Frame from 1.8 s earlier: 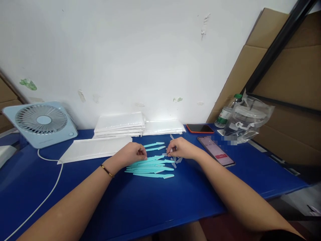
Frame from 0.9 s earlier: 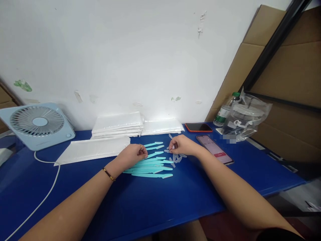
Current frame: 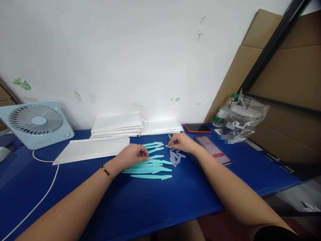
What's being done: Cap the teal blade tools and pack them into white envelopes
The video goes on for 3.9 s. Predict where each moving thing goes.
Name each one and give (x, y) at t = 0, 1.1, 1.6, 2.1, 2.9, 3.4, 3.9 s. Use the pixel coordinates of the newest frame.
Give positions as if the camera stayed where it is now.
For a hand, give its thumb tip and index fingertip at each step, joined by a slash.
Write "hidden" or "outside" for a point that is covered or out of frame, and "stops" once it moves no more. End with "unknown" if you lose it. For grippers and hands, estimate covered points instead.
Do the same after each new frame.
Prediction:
teal blade tool: hidden hidden hidden hidden (153, 159) (153, 154) (153, 152)
right hand: (170, 147)/(169, 147) (171, 153)/(170, 151) (170, 154)/(169, 152) (167, 140)/(166, 139) (173, 153)/(171, 152) (171, 151)/(169, 151) (176, 149)/(172, 147)

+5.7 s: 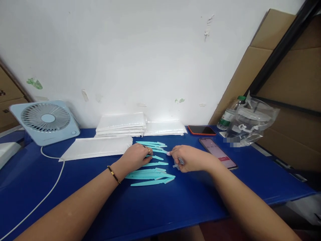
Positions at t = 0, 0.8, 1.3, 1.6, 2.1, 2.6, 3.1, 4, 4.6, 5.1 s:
teal blade tool: hidden (154, 164) (155, 164) (156, 162) (156, 161) (157, 160) (156, 157) hidden hidden hidden
clear plastic cap: hidden hidden (175, 164) (170, 160) (169, 159) (167, 159) hidden hidden hidden hidden
left hand: (152, 157)/(151, 158) (154, 156)/(152, 158) (154, 162)/(152, 160) (153, 163)/(149, 163) (153, 164)/(149, 164) (152, 163)/(150, 163) (153, 157)/(152, 156) (152, 152)/(147, 156) (153, 153)/(147, 157) (149, 151)/(147, 153)
right hand: (183, 166)/(180, 167) (169, 156)/(165, 155) (178, 163)/(174, 163) (175, 160)/(174, 161) (174, 163)/(173, 160) (171, 162)/(170, 161) (174, 154)/(173, 154) (175, 147)/(173, 149) (172, 149)/(170, 149) (181, 149)/(179, 150)

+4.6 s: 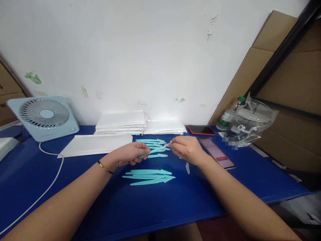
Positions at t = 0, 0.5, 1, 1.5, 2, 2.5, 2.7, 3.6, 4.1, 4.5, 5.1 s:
teal blade tool: hidden hidden (156, 168) (157, 157) (156, 158) hidden hidden hidden hidden hidden hidden
teal blade tool: hidden hidden hidden hidden hidden (156, 165) (156, 157) hidden hidden hidden hidden
teal blade tool: hidden hidden hidden hidden hidden hidden hidden (154, 173) (156, 155) (156, 154) hidden
clear plastic cap: hidden hidden hidden hidden hidden hidden hidden (185, 147) (174, 151) (170, 154) hidden
left hand: (154, 152)/(148, 155) (150, 149)/(147, 151) (155, 168)/(151, 169) (154, 157)/(150, 159) (153, 152)/(152, 149) (152, 167)/(148, 169) (153, 158)/(148, 161) (154, 172)/(152, 168) (152, 156)/(149, 159) (151, 155)/(148, 158) (151, 153)/(150, 150)
right hand: (173, 148)/(170, 148) (181, 149)/(180, 149) (180, 155)/(177, 156) (174, 156)/(170, 155) (178, 143)/(174, 142) (179, 150)/(178, 149) (175, 151)/(173, 150) (188, 151)/(184, 148) (179, 154)/(177, 153) (174, 157)/(173, 156) (177, 145)/(175, 145)

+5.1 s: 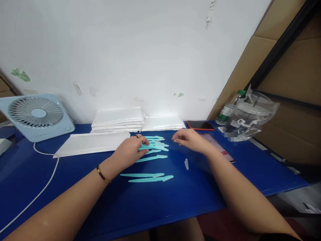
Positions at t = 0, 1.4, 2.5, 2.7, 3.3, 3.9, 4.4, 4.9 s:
teal blade tool: (143, 175) (152, 150) hidden hidden hidden hidden hidden hidden
teal blade tool: (151, 179) (151, 179) (150, 150) (151, 150) (154, 154) hidden hidden hidden
clear plastic cap: (187, 163) (187, 163) (172, 141) (169, 145) (161, 153) hidden hidden hidden
left hand: (149, 150)/(148, 147) (151, 149)/(146, 153) (150, 155)/(149, 157) (148, 151)/(146, 155) (153, 153)/(149, 158) (152, 157)/(149, 140) (148, 155)/(150, 151) (148, 155)/(151, 148)
right hand: (176, 142)/(173, 141) (169, 152)/(169, 150) (176, 143)/(177, 140) (174, 149)/(177, 147) (163, 155)/(166, 156) (160, 160)/(155, 137) (163, 157)/(160, 152) (152, 162)/(150, 141)

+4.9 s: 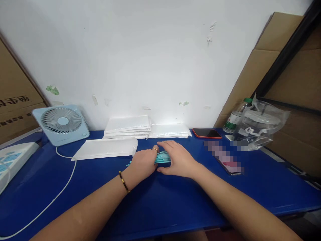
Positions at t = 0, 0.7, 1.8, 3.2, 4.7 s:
white padded envelope: (106, 148) (106, 148) (106, 149) (153, 152) (146, 170)
bundle of teal blade tools: (160, 158) (161, 159) (174, 142) (176, 153) hidden
left hand: (155, 161)/(158, 154) (157, 160)/(156, 154) (112, 154)/(123, 143) (154, 156)/(160, 149) (177, 226)/(181, 202)
right hand: (159, 168)/(157, 148) (165, 161)/(165, 159) (177, 147)/(178, 146) (184, 154)/(172, 139) (174, 189)/(160, 167)

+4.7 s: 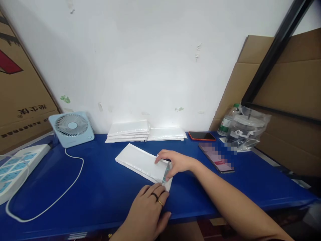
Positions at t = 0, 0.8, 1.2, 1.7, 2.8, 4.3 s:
white padded envelope: (144, 165) (143, 167) (144, 169) (135, 165) (165, 130) (163, 134)
left hand: (170, 214)/(174, 194) (169, 214)/(170, 197) (160, 196)/(158, 185) (146, 174)/(144, 182) (134, 182)/(136, 174) (138, 186)/(138, 174)
right hand: (168, 183)/(157, 165) (166, 173)/(157, 165) (171, 182)/(159, 169) (154, 180)/(146, 172) (173, 127)/(176, 126) (173, 136)/(171, 136)

